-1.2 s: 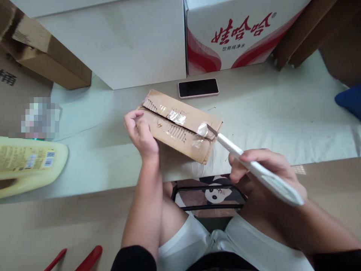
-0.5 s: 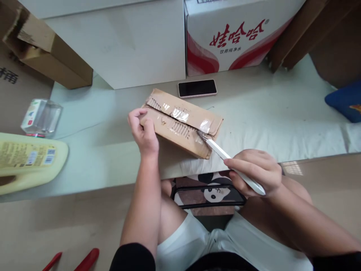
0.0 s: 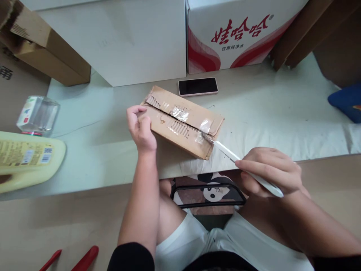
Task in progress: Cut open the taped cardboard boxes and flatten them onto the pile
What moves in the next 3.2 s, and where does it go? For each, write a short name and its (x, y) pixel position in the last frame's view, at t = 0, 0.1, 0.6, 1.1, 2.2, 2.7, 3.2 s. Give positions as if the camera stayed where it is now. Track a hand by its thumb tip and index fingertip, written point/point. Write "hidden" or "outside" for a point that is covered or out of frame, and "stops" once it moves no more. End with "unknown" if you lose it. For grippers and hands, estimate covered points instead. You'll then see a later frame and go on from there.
small brown cardboard box: (182, 123) (182, 123) (181, 123) (183, 123) (183, 122) (165, 131) (202, 119)
white utility knife: (244, 166) (246, 165) (234, 160) (236, 164) (242, 114) (236, 119) (236, 119)
left hand: (147, 118)/(143, 112) (146, 118)/(143, 113) (147, 117)/(143, 112) (148, 116)/(146, 112) (146, 113)/(145, 113) (125, 125)/(126, 122) (146, 117)/(163, 121)
right hand: (242, 166)/(232, 169) (245, 165)/(235, 168) (234, 173)/(226, 168) (235, 168)/(223, 167) (231, 132)/(233, 125) (215, 153)/(208, 134) (231, 149)/(243, 111)

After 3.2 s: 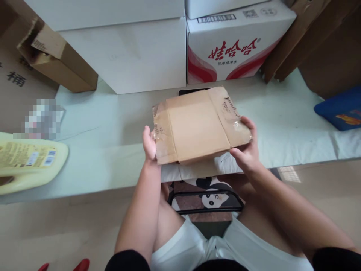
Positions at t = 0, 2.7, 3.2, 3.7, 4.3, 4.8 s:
small brown cardboard box: (200, 125) outside (318, 36) hidden hidden hidden
small brown cardboard box: (59, 60) (59, 60) (59, 60) (59, 60) outside outside
left hand: (149, 123)/(164, 126) (133, 119)/(146, 124) (133, 116)/(144, 120) (102, 132)/(115, 129) (63, 150)/(70, 150) (36, 174)/(56, 164)
right hand: (227, 152)/(237, 118) outside (304, 55)/(299, 57) unknown

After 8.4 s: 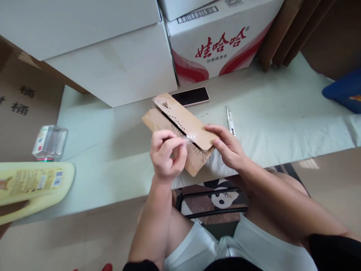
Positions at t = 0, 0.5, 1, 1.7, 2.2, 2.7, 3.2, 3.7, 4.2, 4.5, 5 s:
small brown cardboard box: (182, 132) (180, 133) (180, 134) (179, 135) (179, 133) (179, 134) (180, 132) (180, 132) (180, 134) (180, 133) (173, 135)
white utility knife: (231, 121) (231, 121) (230, 123) (259, 122) (220, 173) (218, 177) (226, 174) (228, 176) (258, 164) (229, 123) (229, 126)
left hand: (182, 143)/(185, 144) (179, 149)/(186, 155) (185, 157)/(192, 151) (187, 159)/(194, 148) (186, 159)/(190, 152) (186, 159)/(190, 151) (186, 157)/(190, 150) (186, 157)/(191, 150) (187, 157)/(192, 149) (187, 152)/(196, 141) (175, 148)/(180, 140)
right hand: (211, 140)/(203, 130) (211, 145)/(200, 142) (228, 127)/(231, 115) (239, 126)/(238, 119) (215, 178)/(198, 166) (204, 163)/(200, 163) (207, 159)/(203, 161) (208, 159)/(204, 161) (234, 154)/(233, 152) (221, 130)/(223, 114) (223, 135)/(224, 120)

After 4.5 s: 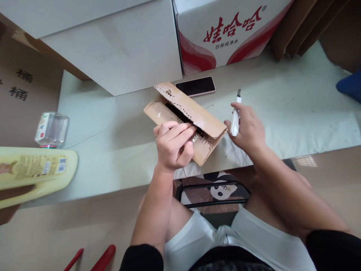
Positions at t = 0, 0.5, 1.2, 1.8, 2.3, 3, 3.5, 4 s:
small brown cardboard box: (186, 122) (178, 124) (180, 120) (174, 118) (178, 116) (191, 110) (188, 116) (182, 128)
left hand: (192, 142)/(201, 131) (181, 138)/(185, 130) (188, 138)/(192, 127) (172, 133)/(180, 119) (132, 126)/(137, 124) (152, 134)/(152, 117) (142, 129)/(137, 114) (135, 119)/(142, 124)
right hand: (226, 122)/(230, 106) (227, 127)/(229, 112) (214, 140)/(201, 123) (209, 140)/(202, 121) (205, 142)/(204, 118) (210, 133)/(216, 116) (232, 113)/(230, 123) (238, 110)/(233, 117)

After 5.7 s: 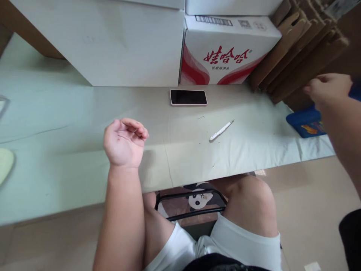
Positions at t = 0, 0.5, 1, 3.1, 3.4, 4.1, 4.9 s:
small brown cardboard box: (310, 69) (307, 67) (312, 59) (288, 56) (279, 60) hidden hidden
deeper brown cardboard box: (31, 34) (31, 34) (31, 34) (31, 34) (31, 34) outside (78, 160)
pile of flattened cardboard: (288, 49) (288, 49) (288, 49) (286, 36) (281, 43) (280, 62) (280, 62)
left hand: (115, 115)/(129, 130) (118, 117)/(134, 131) (125, 114)/(142, 125) (106, 114)/(130, 128) (52, 131)/(91, 138) outside/(1, 158) outside
right hand: (304, 85)/(304, 86) (282, 91)/(283, 87) (285, 72)/(279, 65) (274, 75)/(294, 51) (293, 39)/(311, 10) outside (156, 135)/(159, 114)

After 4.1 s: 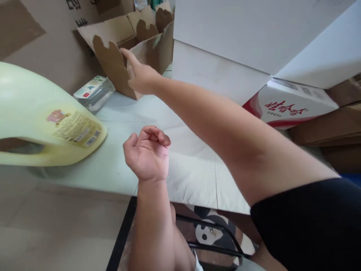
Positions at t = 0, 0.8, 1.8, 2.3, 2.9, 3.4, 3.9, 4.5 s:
deeper brown cardboard box: (129, 60) (215, 153) (302, 175) (270, 168) (280, 137) (306, 149) (289, 141) (274, 151)
left hand: (131, 128)/(155, 134) (147, 138)/(152, 131) (244, 139)/(241, 131) (215, 134)/(218, 128) (231, 142)/(223, 143) (250, 161)/(237, 150) (234, 138)/(230, 144) (228, 150)/(219, 152)
right hand: (129, 76)/(123, 49) (247, 152)/(251, 138) (294, 195)/(287, 189) (292, 184)/(267, 167) (270, 183)/(281, 161) (286, 186)/(299, 160) (290, 188)/(285, 167) (287, 183)/(279, 171)

